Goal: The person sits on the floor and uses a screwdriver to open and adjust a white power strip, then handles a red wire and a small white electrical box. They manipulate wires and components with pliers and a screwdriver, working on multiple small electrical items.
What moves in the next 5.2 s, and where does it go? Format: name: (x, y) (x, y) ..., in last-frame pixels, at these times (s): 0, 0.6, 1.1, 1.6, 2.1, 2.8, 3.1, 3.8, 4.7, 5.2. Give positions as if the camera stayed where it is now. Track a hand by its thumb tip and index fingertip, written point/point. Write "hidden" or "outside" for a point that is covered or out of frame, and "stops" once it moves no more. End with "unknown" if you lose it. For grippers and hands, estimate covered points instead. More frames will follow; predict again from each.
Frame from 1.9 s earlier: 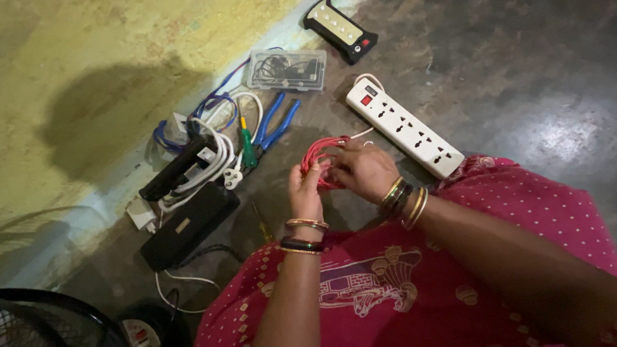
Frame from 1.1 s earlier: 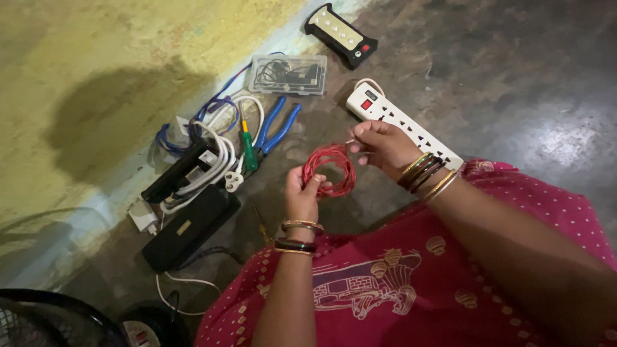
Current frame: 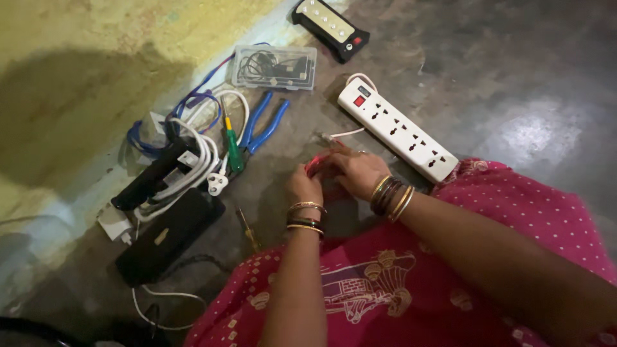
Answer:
coiled red wire: (321, 169) (319, 169) (324, 165) (335, 181) (337, 193) (297, 186) hidden hidden hidden hidden
white power strip: (397, 130) (397, 130) (397, 130) (397, 130) (397, 130) (367, 133) (310, 183) (311, 189) (389, 122) (419, 58)
left hand: (317, 175)/(311, 167) (317, 168)/(315, 170) (311, 162)/(314, 165) (333, 176)/(329, 160) (341, 177)/(335, 169) (281, 172)/(279, 178) (291, 174)/(288, 172) (298, 176)/(296, 171) (332, 195)/(311, 169) (337, 186)/(317, 141)
right hand: (337, 178)/(327, 161) (334, 174)/(326, 166) (355, 126)/(353, 131) (338, 136)/(335, 142) (330, 156)/(331, 157) (356, 142)/(371, 103) (308, 200)/(309, 157) (307, 204)/(315, 163) (362, 149)/(369, 105) (394, 88)/(411, 41)

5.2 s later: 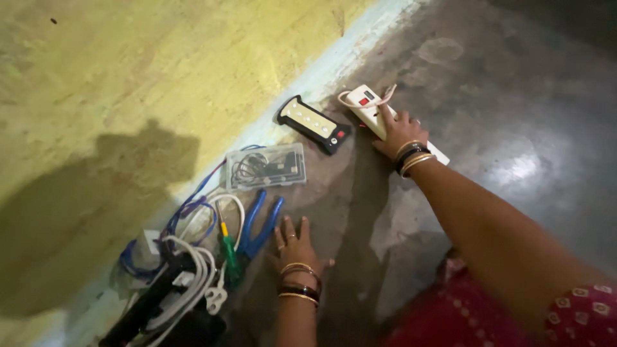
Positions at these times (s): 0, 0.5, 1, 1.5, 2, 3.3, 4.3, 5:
coiled red wire: hidden hidden (384, 118) (370, 107) hidden hidden hidden hidden
white power strip: (393, 127) (349, 116) (351, 111) (335, 90) stops
black portable speaker: (193, 331) (193, 331) (193, 331) (193, 331) (193, 331) (199, 334) (209, 276) (257, 134)
left hand: (331, 264)/(303, 216) (331, 263)/(301, 210) (338, 268)/(309, 213) (324, 257)/(296, 217) (297, 288)/(274, 273) (250, 303)/(219, 264) (128, 307)/(177, 255) (159, 275)/(194, 247)
right hand: (374, 147)/(382, 102) (365, 143)/(374, 94) (368, 154)/(376, 112) (369, 183)/(394, 134) (336, 236)/(331, 225) (323, 242)/(316, 234) (288, 238)/(272, 236) (303, 118)/(304, 115)

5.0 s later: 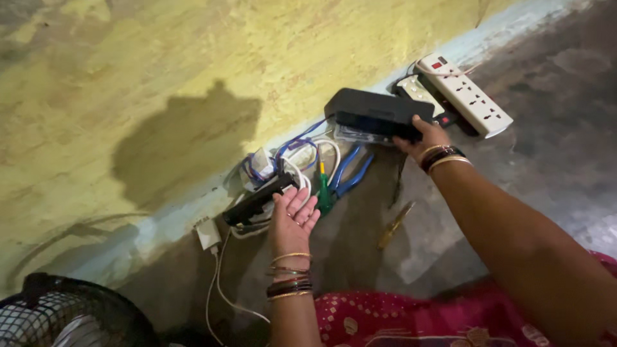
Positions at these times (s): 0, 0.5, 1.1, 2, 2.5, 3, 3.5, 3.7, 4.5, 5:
black portable speaker: (380, 114) (375, 101) (382, 96) stops
green-handled screwdriver: (323, 186) (323, 186) (323, 186) (379, 170) (384, 168) stops
blue-handled pliers: (346, 175) (346, 175) (346, 175) (408, 172) stops
black iron with white cord: (261, 201) (261, 201) (264, 193) (274, 198) (327, 214) stops
white socket box with blue wire: (257, 168) (257, 168) (257, 168) (257, 168) (257, 168) (254, 165) (302, 191) (362, 216) (413, 205) (459, 188)
left hand: (274, 197)/(297, 189) (263, 199)/(283, 193) (221, 208)/(220, 206) (266, 212)/(257, 192) (305, 173)/(279, 166) (260, 156)/(229, 172) (246, 188)/(284, 165) (301, 209)/(339, 189) (311, 215)/(317, 212) (213, 228)/(227, 228)
right hand: (417, 114)/(415, 113) (417, 100)/(398, 107) (333, 204)/(317, 185) (396, 199)/(385, 180) (390, 216)/(372, 171) (387, 222)/(372, 174) (390, 221)/(386, 182) (439, 218)/(421, 179) (433, 207)/(425, 183) (480, 180)/(457, 162)

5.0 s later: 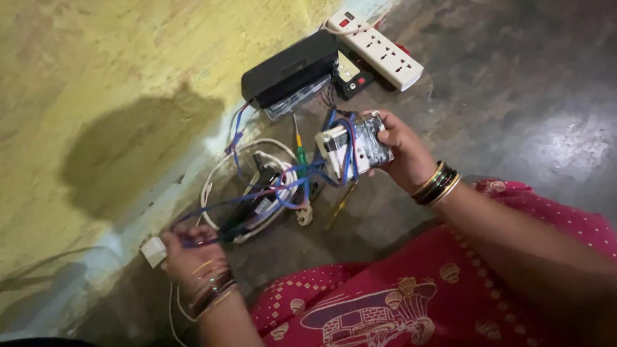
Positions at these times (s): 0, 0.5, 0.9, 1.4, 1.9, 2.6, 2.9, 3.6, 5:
yellow-handled screwdriver: (337, 209) (337, 209) (337, 209) (344, 181) (352, 145) (310, 178) (316, 176) (315, 177) (310, 143)
white socket box with blue wire: (354, 147) (376, 125) (331, 170) (276, 164) (276, 165) (278, 170) (277, 169) (278, 167) (299, 174)
left hand: (162, 235)/(176, 232) (141, 250)/(133, 258) (320, 197)/(297, 165) (270, 184)/(255, 171) (276, 185)/(259, 173) (282, 187)/(264, 178) (280, 188)/(261, 178) (284, 189)/(261, 181) (292, 195)/(285, 188)
right hand: (383, 132)/(365, 117) (402, 116)/(392, 97) (356, 162)/(339, 130) (340, 212)/(319, 202) (356, 144)/(349, 115) (325, 186)/(327, 169) (326, 186)/(332, 166) (327, 183)/(335, 166) (340, 144)/(320, 137)

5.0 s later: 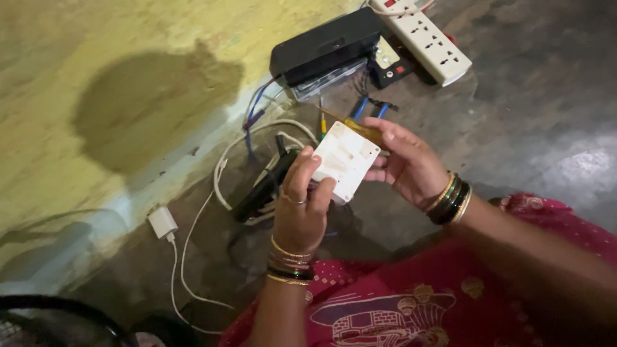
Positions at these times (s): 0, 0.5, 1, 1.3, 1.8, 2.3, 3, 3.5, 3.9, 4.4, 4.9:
yellow-handled screwdriver: (359, 128) (363, 122) (375, 111) (374, 109) (377, 151) (379, 188) stops
white socket box with blue wire: (342, 160) (349, 160) (352, 162) (350, 160) (369, 164) (382, 182) outside outside outside (418, 86) (407, 101)
left hand: (329, 182)/(326, 173) (315, 184)/(312, 172) (312, 183)/(306, 167) (311, 181)/(303, 159) (328, 187)/(326, 174) (348, 206)/(348, 200) (364, 345)/(355, 316) (272, 269)/(258, 259) (262, 212)/(252, 210) (361, 178)/(321, 131) (399, 171)/(398, 159)
right hand: (388, 133)/(365, 123) (377, 150)/(369, 116) (385, 160)/(391, 112) (383, 159)/(390, 110) (391, 136)/(369, 126) (426, 171)/(387, 174) outside outside outside (465, 66)/(421, 82) (411, 118)/(424, 80)

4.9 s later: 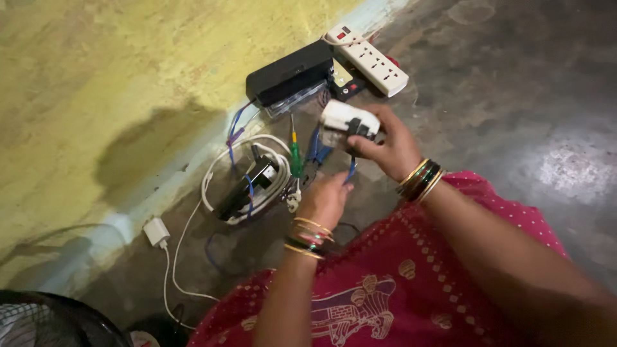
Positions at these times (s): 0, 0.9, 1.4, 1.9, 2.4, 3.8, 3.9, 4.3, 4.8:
white socket box with blue wire: (348, 127) (331, 168) (330, 212) (341, 162) (337, 167) (349, 192) (348, 237) (345, 166) (354, 205)
left hand: (351, 185)/(350, 175) (342, 231)/(343, 217) (300, 214)/(293, 213) (338, 227)/(342, 210) (343, 241)/(344, 228) (332, 222)/(333, 214) (323, 217)/(318, 208) (330, 216)/(330, 192) (330, 214)/(332, 208)
right hand: (351, 141)/(360, 110) (341, 172)/(347, 145) (346, 222)/(324, 201) (352, 180)/(350, 152) (346, 176)/(349, 149) (361, 197)/(350, 172) (356, 225)/(336, 208) (369, 153)/(365, 143) (349, 199)/(339, 179)

